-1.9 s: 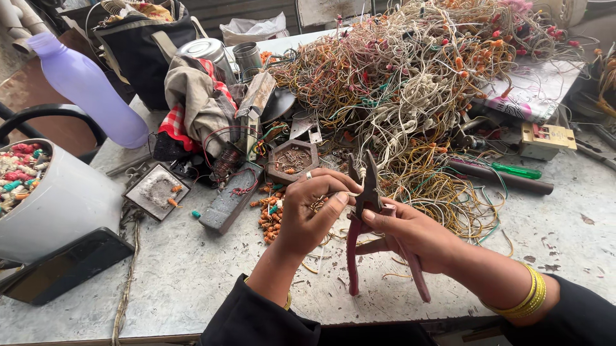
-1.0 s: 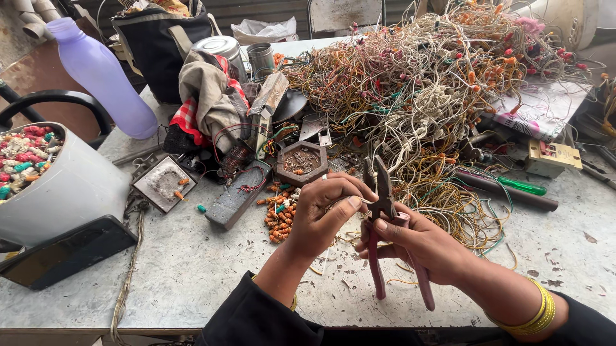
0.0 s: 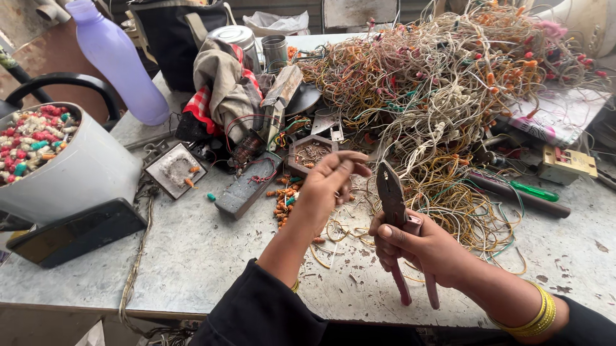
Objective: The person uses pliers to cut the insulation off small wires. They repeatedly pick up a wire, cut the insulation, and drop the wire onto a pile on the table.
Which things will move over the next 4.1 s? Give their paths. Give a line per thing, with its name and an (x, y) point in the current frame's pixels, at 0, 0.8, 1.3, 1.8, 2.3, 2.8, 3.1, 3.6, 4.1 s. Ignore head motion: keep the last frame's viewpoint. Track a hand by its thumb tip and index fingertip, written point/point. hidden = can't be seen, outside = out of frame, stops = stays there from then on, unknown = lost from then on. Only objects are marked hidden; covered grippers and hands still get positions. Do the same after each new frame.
short wire with white cap: hidden hidden (361, 161) (374, 171) (374, 173) (376, 181) (378, 183) (379, 184) (370, 180)
left hand: (351, 161)/(365, 159) (376, 191)/(384, 177) (361, 167)/(362, 159) (376, 179)/(376, 161) (376, 179)/(369, 169) (374, 191)/(375, 180) (374, 192)/(376, 180) (383, 190)/(375, 178) (368, 184)/(366, 177)
right hand: (384, 229)/(374, 233) (388, 221)/(368, 224) (382, 224)/(360, 214) (383, 225)/(361, 212) (382, 227)/(364, 210) (381, 223)/(365, 206) (383, 223)/(370, 219) (377, 225)/(370, 215) (376, 224)/(371, 224)

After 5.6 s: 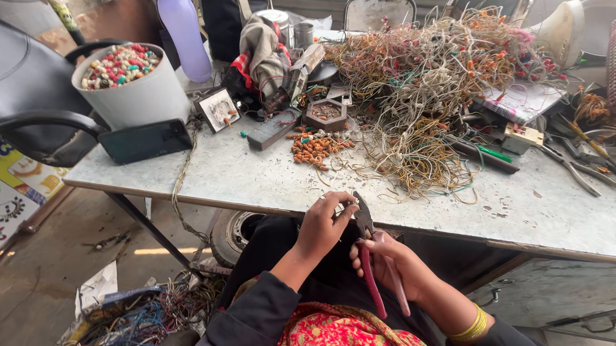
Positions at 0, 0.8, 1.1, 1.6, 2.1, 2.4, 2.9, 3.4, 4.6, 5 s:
pliers with red and pink handles: (369, 237) (364, 249) (364, 254) (364, 257) (361, 252) (363, 251) (361, 240) (356, 238) (355, 233) (361, 239)
short wire with white cap: (354, 201) (348, 211) (349, 216) (349, 206) (349, 195) (348, 201) (341, 199) (341, 208) stops
left hand: (355, 208)/(350, 202) (350, 223)/(345, 215) (349, 224)/(345, 216) (416, 170)/(421, 144) (343, 207)/(347, 188) (346, 202)/(349, 196) (339, 204)/(339, 197) (339, 210)/(338, 205) (341, 216)/(339, 209) (343, 217)/(341, 208)
right hand: (370, 240)/(360, 241) (374, 268)/(360, 253) (370, 270)/(359, 259) (370, 273)/(360, 266) (371, 269)/(358, 260) (377, 268)/(364, 261) (386, 275)/(351, 243) (382, 272)/(348, 245) (386, 261)/(346, 242) (369, 260)/(355, 251)

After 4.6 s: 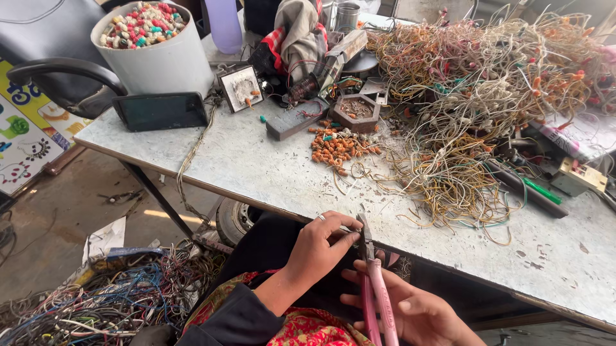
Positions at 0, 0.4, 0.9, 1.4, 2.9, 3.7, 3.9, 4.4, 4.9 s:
pliers with red and pink handles: (371, 261) (375, 263) (379, 263) (379, 270) (387, 257) (419, 253) (418, 253) (414, 258) (421, 241)
short wire with white cap: (358, 229) (363, 229) (368, 231) (370, 235) hidden hidden hidden hidden hidden
long white wire with white cap: hidden hidden hidden hidden (425, 127) (430, 163) (417, 172) (418, 207) (419, 215)
left hand: (357, 236)/(357, 227) (360, 236)/(360, 226) (367, 238)/(365, 227) (370, 240)/(372, 231) (376, 135)/(384, 141) (358, 208)/(358, 230) (347, 219)/(348, 240) (354, 273)/(349, 287) (362, 289)/(357, 298)
right hand: (402, 306)/(358, 267) (380, 291)/(366, 275) (399, 265)/(365, 266) (380, 288)/(357, 278) (393, 278)/(375, 260) (427, 279)/(405, 252) (423, 279)/(404, 251) (416, 279)/(400, 256) (420, 260)/(408, 242)

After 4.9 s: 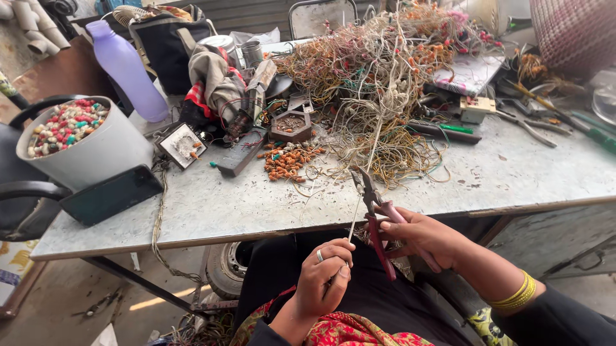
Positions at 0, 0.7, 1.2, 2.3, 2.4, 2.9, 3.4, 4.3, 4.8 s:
pliers with red and pink handles: (378, 210) (374, 207) (370, 204) (383, 227) (385, 227) (382, 236) (363, 255) (341, 276) (336, 274)
long white wire with white cap: (362, 188) (345, 192) (339, 203) (332, 212) (339, 207) (337, 201) (320, 214) (302, 230) (312, 247)
left hand: (345, 265)/(344, 274) (344, 270)/(345, 272) (339, 271)/(340, 273) (325, 240)/(321, 234) (328, 239)/(326, 224) (317, 221)/(313, 220) (314, 232)/(310, 228) (307, 240)/(305, 233) (307, 250)/(307, 246)
right hand: (383, 224)/(371, 216) (379, 224)/(370, 215) (380, 223)/(369, 208) (385, 243)/(379, 226) (388, 244)/(382, 228) (389, 254)/(377, 240) (383, 274)/(351, 257) (368, 295)/(332, 285) (360, 288)/(328, 285)

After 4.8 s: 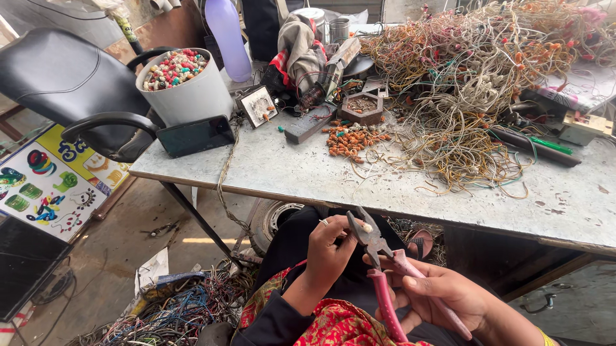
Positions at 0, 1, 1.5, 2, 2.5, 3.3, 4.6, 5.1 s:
pliers with red and pink handles: (384, 259) (393, 254) (422, 238) (486, 206) (521, 168) (527, 175) (483, 139) (411, 144)
long white wire with white cap: (366, 228) (377, 223) (397, 215) (476, 172) hidden hidden hidden hidden
white wire with knobby white cap: hidden hidden hidden hidden hidden hidden (407, 144) (389, 102)
left hand: (359, 229)/(360, 225) (367, 231)/(364, 221) (400, 220)/(395, 207) (470, 172)/(469, 165) (349, 129)/(355, 115) (423, 155)/(437, 122) (405, 144)/(406, 139) (380, 103)/(382, 93)
right hand: (407, 278)/(373, 268) (409, 270)/(384, 268) (417, 268)/(417, 235) (471, 222)/(456, 218) (522, 171)/(492, 164) (530, 178)/(499, 171) (492, 146)/(464, 143) (419, 149)/(397, 154)

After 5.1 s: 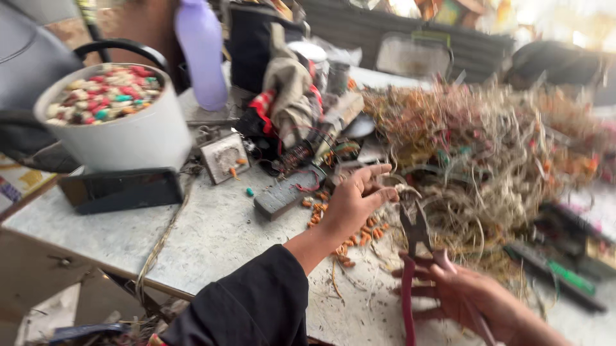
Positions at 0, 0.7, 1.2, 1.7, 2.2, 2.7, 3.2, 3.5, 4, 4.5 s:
pliers with red and pink handles: (423, 250) (428, 254) (431, 259) (433, 255) (426, 257) (427, 265) (417, 267) (420, 268) (427, 260) (432, 257)
white wire with knobby white cap: (400, 189) (434, 220) (432, 224) (433, 220) (425, 221) (423, 223) (399, 192) (396, 191) (424, 220) (428, 227)
left hand: (390, 190)/(392, 175) (426, 226)/(432, 215) (423, 228)/(433, 216) (432, 227)/(433, 216) (424, 226)/(422, 215) (422, 228)/(423, 217) (395, 194)/(396, 186) (393, 195)/(392, 186) (414, 220)/(419, 213) (420, 228)/(426, 222)
right hand: (435, 266)/(400, 253) (437, 272)/(410, 254) (430, 272)/(416, 270) (426, 269)/(416, 270) (430, 270)/(403, 250) (424, 276)/(411, 274) (426, 286)/(397, 272) (426, 287)/(403, 272) (442, 280)/(407, 254) (442, 281)/(413, 248)

